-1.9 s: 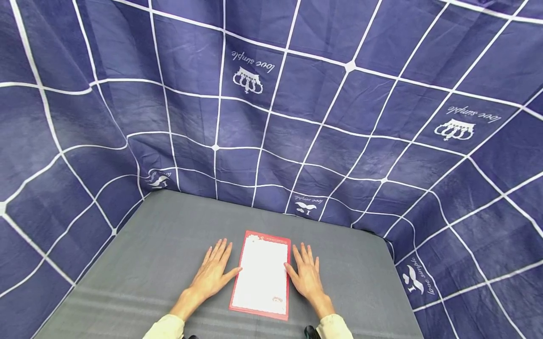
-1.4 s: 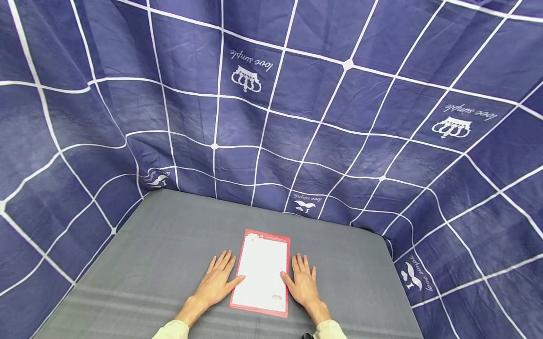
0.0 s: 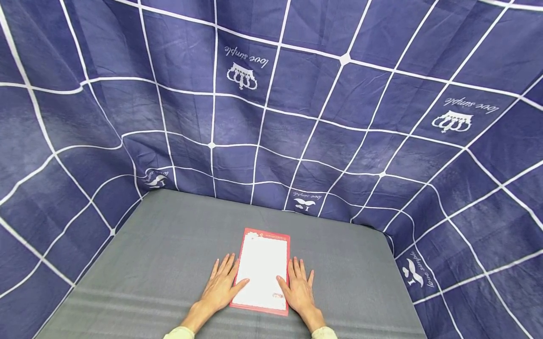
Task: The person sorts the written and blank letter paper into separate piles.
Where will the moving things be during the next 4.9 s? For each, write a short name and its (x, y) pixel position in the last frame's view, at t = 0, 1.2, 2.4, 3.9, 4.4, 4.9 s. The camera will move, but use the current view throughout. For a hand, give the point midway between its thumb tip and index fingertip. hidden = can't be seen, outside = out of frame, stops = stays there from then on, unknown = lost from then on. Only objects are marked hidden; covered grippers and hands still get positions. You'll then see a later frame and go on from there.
red-bordered letter paper: (262, 270) (263, 270) (231, 249) (199, 264) stops
left hand: (238, 274) (236, 269) (200, 255) (166, 267) (168, 267) (171, 265)

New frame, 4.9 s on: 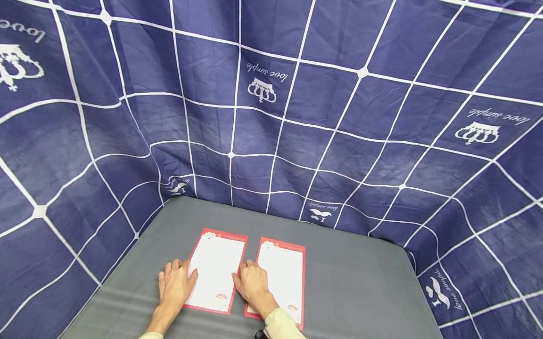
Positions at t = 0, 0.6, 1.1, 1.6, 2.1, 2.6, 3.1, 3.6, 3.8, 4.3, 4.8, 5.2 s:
red-bordered letter paper: (278, 281) (278, 281) (278, 281) (278, 281) (278, 281) (278, 281) (281, 276) (283, 277) (282, 278) (288, 278) (323, 280) (345, 286)
left hand: (187, 270) (238, 273) (257, 287) (255, 282) (256, 282) (256, 282) (256, 281) (256, 280) (256, 280) (259, 280) (294, 279) (317, 286)
right hand: (235, 277) (297, 272) (300, 286) (299, 285) (297, 286) (298, 286) (299, 283) (305, 283) (304, 283) (311, 286) (348, 287) (372, 293)

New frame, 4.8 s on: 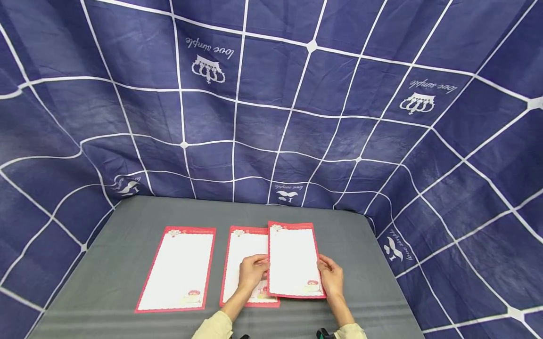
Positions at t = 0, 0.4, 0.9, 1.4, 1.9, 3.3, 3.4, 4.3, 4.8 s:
red-bordered letter paper: (294, 260) (314, 262) (317, 267) stops
left hand: (265, 265) (288, 267) (294, 274) (290, 277) (255, 256) (230, 274) stops
right hand: (317, 262) (338, 264) (341, 271) (337, 272) (302, 261) (265, 270) stops

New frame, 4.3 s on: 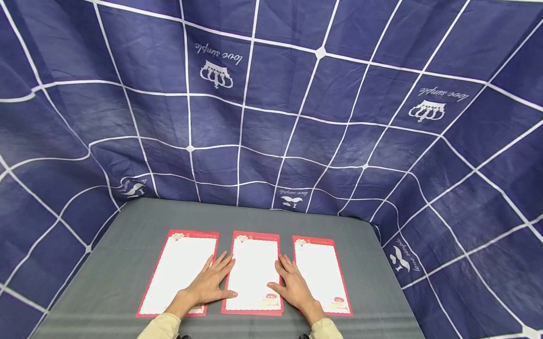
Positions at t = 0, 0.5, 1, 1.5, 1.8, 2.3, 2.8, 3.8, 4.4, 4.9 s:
red-bordered letter paper: (254, 271) (254, 271) (253, 268) (254, 273) (254, 274) (253, 274) (251, 270) (206, 266) (187, 271) (183, 272)
left hand: (231, 280) (232, 281) (232, 281) (233, 276) (224, 269) (224, 274) (223, 270) (175, 261) (154, 268) (148, 271)
right hand: (269, 277) (269, 276) (268, 275) (274, 271) (279, 270) (276, 272) (274, 269) (231, 263) (213, 266) (208, 268)

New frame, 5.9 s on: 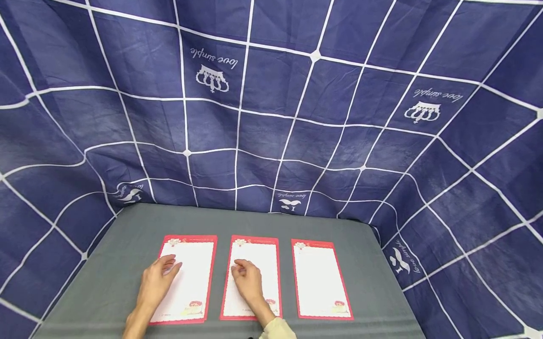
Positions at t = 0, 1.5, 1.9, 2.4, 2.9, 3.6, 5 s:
left hand: (171, 264) (231, 284) (229, 282) (229, 283) (229, 283) (229, 285) (222, 282)
right hand: (228, 269) (269, 281) (269, 282) (270, 282) (270, 282) (269, 282) (275, 275)

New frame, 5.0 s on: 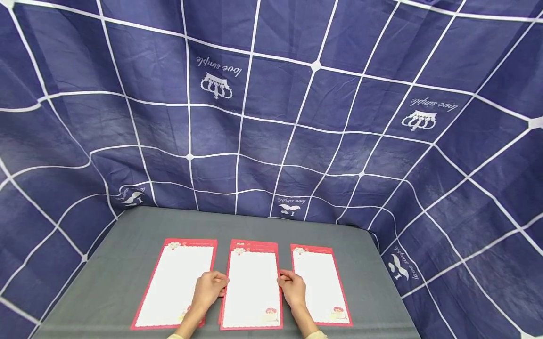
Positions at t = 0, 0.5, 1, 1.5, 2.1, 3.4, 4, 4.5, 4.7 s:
red-bordered letter paper: (252, 287) (247, 279) (228, 272) (204, 274) (183, 279) (178, 280) stops
left hand: (222, 285) (217, 276) (196, 269) (170, 273) (147, 275) (143, 271) (216, 278) (227, 291) (228, 291)
right hand: (275, 279) (271, 274) (254, 267) (231, 266) (210, 270) (225, 259) (267, 285) stops

